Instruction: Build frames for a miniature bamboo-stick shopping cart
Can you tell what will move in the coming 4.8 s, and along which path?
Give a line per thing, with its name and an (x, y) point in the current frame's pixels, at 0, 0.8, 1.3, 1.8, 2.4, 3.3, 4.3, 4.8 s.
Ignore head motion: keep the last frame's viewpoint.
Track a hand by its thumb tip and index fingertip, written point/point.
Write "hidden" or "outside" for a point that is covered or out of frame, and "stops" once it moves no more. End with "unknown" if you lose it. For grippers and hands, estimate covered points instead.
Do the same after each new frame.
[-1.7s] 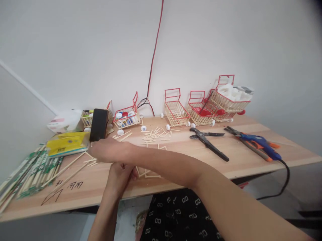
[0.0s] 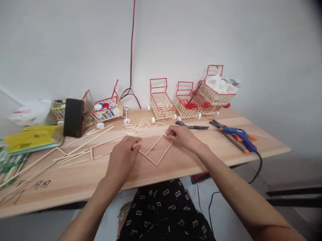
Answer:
bamboo stick frame: (156, 149) (156, 145) (153, 136) (149, 139) (150, 139) (148, 143) (147, 146) (147, 148)
short bamboo stick: (168, 136) (164, 128) (159, 126) (158, 127) (157, 129) (160, 130) (159, 133) (159, 135)
left hand: (138, 145)/(140, 141) (155, 135)/(157, 137) (153, 131)/(157, 131) (157, 130)/(159, 134) (155, 129)/(155, 133) (157, 130)/(158, 134) (156, 134)/(159, 137) (157, 135)/(160, 139)
right hand: (168, 137)/(168, 137) (169, 129)/(168, 129) (164, 128)/(164, 129) (161, 130)/(160, 132) (164, 129)/(162, 133) (161, 135)/(162, 138) (160, 139)/(163, 142) (161, 142)/(164, 144)

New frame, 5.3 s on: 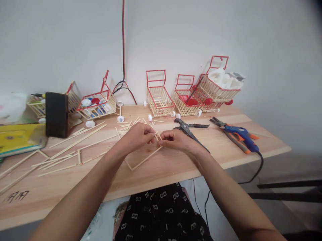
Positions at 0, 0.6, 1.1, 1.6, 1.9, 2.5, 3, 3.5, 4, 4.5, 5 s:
bamboo stick frame: (143, 151) (144, 143) (148, 149) (132, 141) (130, 144) (133, 146) (137, 150) (142, 156) (136, 143) stops
short bamboo stick: (156, 137) (161, 136) (160, 140) (151, 147) stops
short bamboo stick: hidden hidden hidden hidden hidden (152, 130) (147, 136) (145, 136) (145, 128) (145, 130) (146, 132)
left hand: (154, 136)/(156, 142) (121, 141)/(117, 133) (136, 152)/(134, 161) (118, 151)/(121, 153) (118, 153)/(122, 158) (120, 154)/(122, 161) (116, 145)/(116, 133) (143, 139)/(145, 140) (141, 131)/(145, 133) (145, 130)/(145, 135) (144, 129)/(141, 135)
right hand: (158, 144)/(160, 146) (161, 138)/(166, 142) (161, 139)/(161, 138) (160, 122)/(158, 123) (169, 126)/(166, 125) (147, 132)/(148, 133) (147, 138)/(147, 140) (147, 137)/(147, 139) (150, 130)/(150, 131) (148, 133)/(150, 135) (150, 134)/(150, 139)

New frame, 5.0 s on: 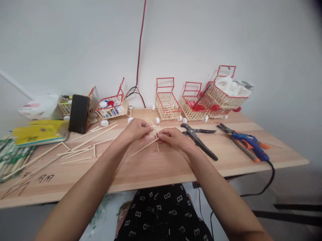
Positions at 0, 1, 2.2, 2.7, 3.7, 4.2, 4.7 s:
right hand: (158, 134)/(158, 140) (154, 138)/(158, 142) (153, 136)/(156, 139) (153, 133)/(155, 136) (152, 134)/(156, 135) (154, 134)/(157, 134) (155, 133)/(157, 132)

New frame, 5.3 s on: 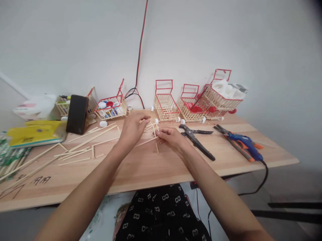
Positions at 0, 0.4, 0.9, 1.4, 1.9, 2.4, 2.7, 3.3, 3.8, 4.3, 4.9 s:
bamboo stick frame: (142, 135) (144, 123) (146, 126) (146, 127) stops
short bamboo stick: (154, 131) (158, 125) (160, 132) stops
left hand: (149, 121)/(151, 121) (157, 136)/(154, 135) (161, 135)/(157, 137) (159, 135)/(157, 137) (162, 136)/(159, 138) stops
right hand: (155, 132)/(154, 134) (160, 128)/(158, 129) (161, 127)/(159, 130) (160, 128)/(156, 130) (159, 129)/(156, 133) (158, 129)/(156, 133) (158, 130)/(155, 132) (158, 130)/(155, 132) (159, 128)/(156, 133) (159, 128)/(155, 133) (157, 130)/(153, 130)

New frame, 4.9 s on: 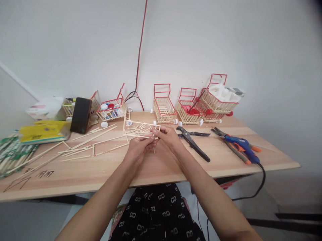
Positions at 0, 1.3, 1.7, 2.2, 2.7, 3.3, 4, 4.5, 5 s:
right hand: (152, 130)/(150, 131) (153, 130)/(156, 135) (156, 126)/(154, 130) (156, 126)/(155, 129) (156, 126)/(154, 129) (158, 126)/(159, 132) (155, 127)/(155, 133) (155, 128)/(158, 133) (154, 129)/(158, 134)

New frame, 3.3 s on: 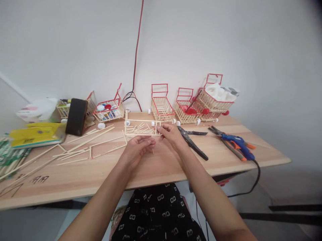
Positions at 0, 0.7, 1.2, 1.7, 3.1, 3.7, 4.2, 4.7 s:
bamboo stick frame: (142, 128) (138, 128) (136, 127) (135, 127) (141, 131) (133, 123) (131, 128) (137, 136)
short bamboo stick: (156, 128) (153, 129) (151, 128) (151, 129) (154, 129) (145, 117) (145, 122) (148, 133)
left hand: (154, 141)/(152, 138) (158, 138)/(156, 138) (157, 137)/(155, 135) (157, 137)/(154, 137) (131, 121)/(133, 123) (119, 123)/(121, 121) (121, 124)/(123, 123) (131, 129)/(131, 128)
right hand: (157, 126)/(158, 132) (154, 128)/(154, 133) (154, 129)/(157, 134) (153, 129)/(157, 134) (157, 128)/(158, 134) (161, 128)/(159, 130) (157, 132)/(156, 133) (150, 128)/(151, 130)

